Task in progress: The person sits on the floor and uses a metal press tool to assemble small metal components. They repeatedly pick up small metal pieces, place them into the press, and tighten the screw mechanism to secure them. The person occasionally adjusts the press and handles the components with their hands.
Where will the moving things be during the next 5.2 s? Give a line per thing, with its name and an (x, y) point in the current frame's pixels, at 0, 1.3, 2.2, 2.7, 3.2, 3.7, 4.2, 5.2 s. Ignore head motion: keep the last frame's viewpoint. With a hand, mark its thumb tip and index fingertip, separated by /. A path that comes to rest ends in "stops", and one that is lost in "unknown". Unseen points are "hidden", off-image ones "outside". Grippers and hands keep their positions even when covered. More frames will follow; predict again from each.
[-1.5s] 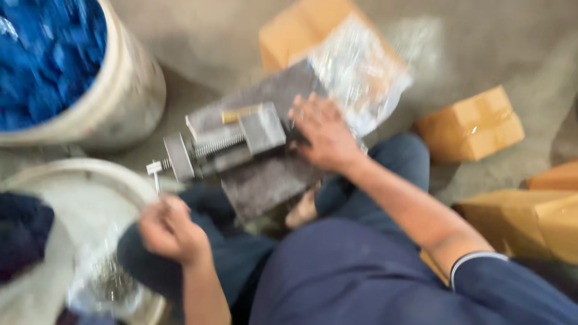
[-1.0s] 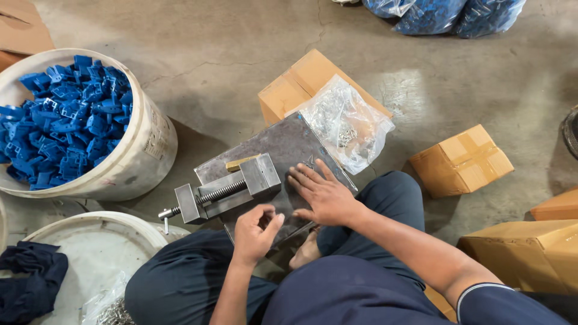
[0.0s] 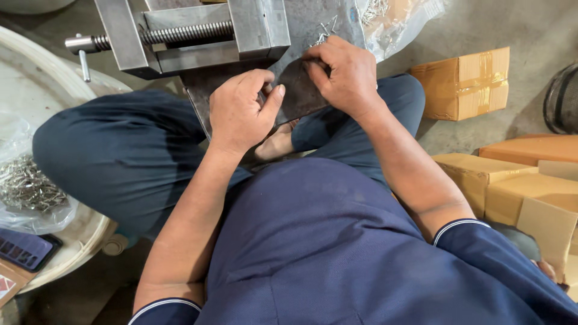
steel vise screw handle: (80, 45) (80, 45) (80, 45) (86, 36) (67, 44) (76, 49) (69, 42) (57, 40)
small bent metal pin: (304, 60) (286, 71) outside stops
left hand: (281, 89)/(273, 85) (279, 90)/(274, 87) (253, 79)/(243, 66) (68, 46)/(46, 17) (54, 11)/(71, 12) (47, 30)/(46, 28) (56, 42)/(28, 20) (67, 30)/(67, 25)
right hand: (308, 64)/(308, 56) (295, 75)/(296, 71) (295, 3)/outside (317, 62)/(317, 50) (305, 72)/(308, 59) (302, 74)/(304, 61) (300, 74)/(302, 61) (286, 79)/(285, 65)

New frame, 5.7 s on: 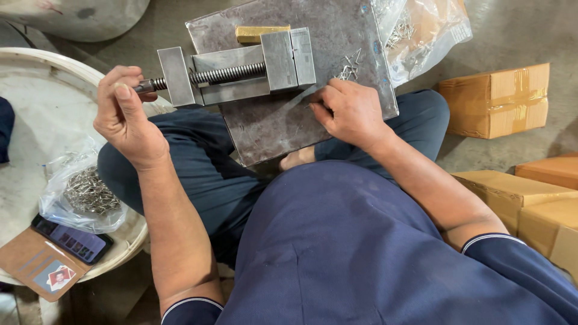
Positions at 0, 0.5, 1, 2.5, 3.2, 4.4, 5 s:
small bent metal pin: hidden (314, 105) hidden (295, 42) (294, 47) stops
small bent metal pin: hidden hidden hidden hidden hidden (323, 99) (319, 109)
left hand: (122, 86)/(141, 81) (196, 123)/(188, 121) (307, 111)/(304, 95) (312, 110)/(308, 96) (310, 112)/(303, 101) (322, 114)/(320, 99) (318, 115)/(311, 113)
right hand: (313, 105)/(319, 100) (325, 103)/(325, 97) (320, 102)/(326, 95) (306, 39)/(305, 34) (348, 88)/(350, 55) (332, 94)/(332, 99) (327, 108)/(330, 102)

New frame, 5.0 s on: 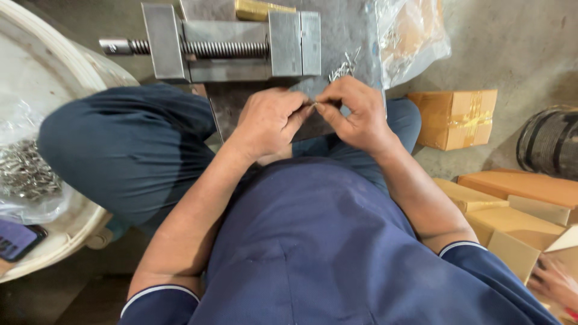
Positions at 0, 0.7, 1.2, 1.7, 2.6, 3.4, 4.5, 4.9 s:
small bent metal pin: (313, 105) (307, 26) (306, 29) stops
small bent metal pin: hidden hidden hidden hidden (319, 92) (317, 101) (309, 98) (309, 101)
left hand: (310, 110)/(302, 107) (307, 103)/(304, 88) (305, 102)/(302, 88) (305, 110)/(301, 100) (318, 111)/(313, 84) (312, 105)/(307, 104) (294, 106)/(297, 99) (296, 104)/(295, 102)
right hand: (320, 104)/(324, 98) (317, 27)/(319, 22) (337, 28)/(335, 20) (359, 83)/(362, 76) (325, 97)/(331, 95) (323, 99)/(325, 98) (316, 99)/(315, 92) (316, 93)/(314, 84)

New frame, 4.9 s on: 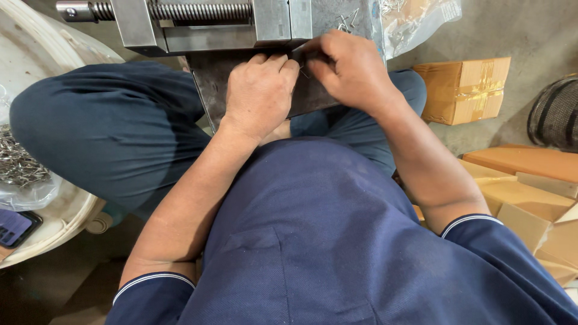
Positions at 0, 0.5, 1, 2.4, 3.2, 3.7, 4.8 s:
small bent metal pin: (303, 70) (303, 70) (298, 66) (296, 73) outside hidden outside
left hand: (288, 75)/(287, 73) (292, 67)/(284, 63) (289, 70)/(287, 61) (296, 80)/(290, 82) (299, 78)/(296, 59) (291, 90)/(310, 63) (290, 93)/(284, 92)
right hand: (310, 61)/(307, 52) (311, 61)/(312, 52) (307, 67)/(306, 60) (303, 79)/(304, 71) outside (320, 75)/(322, 69) (307, 88)/(309, 77)

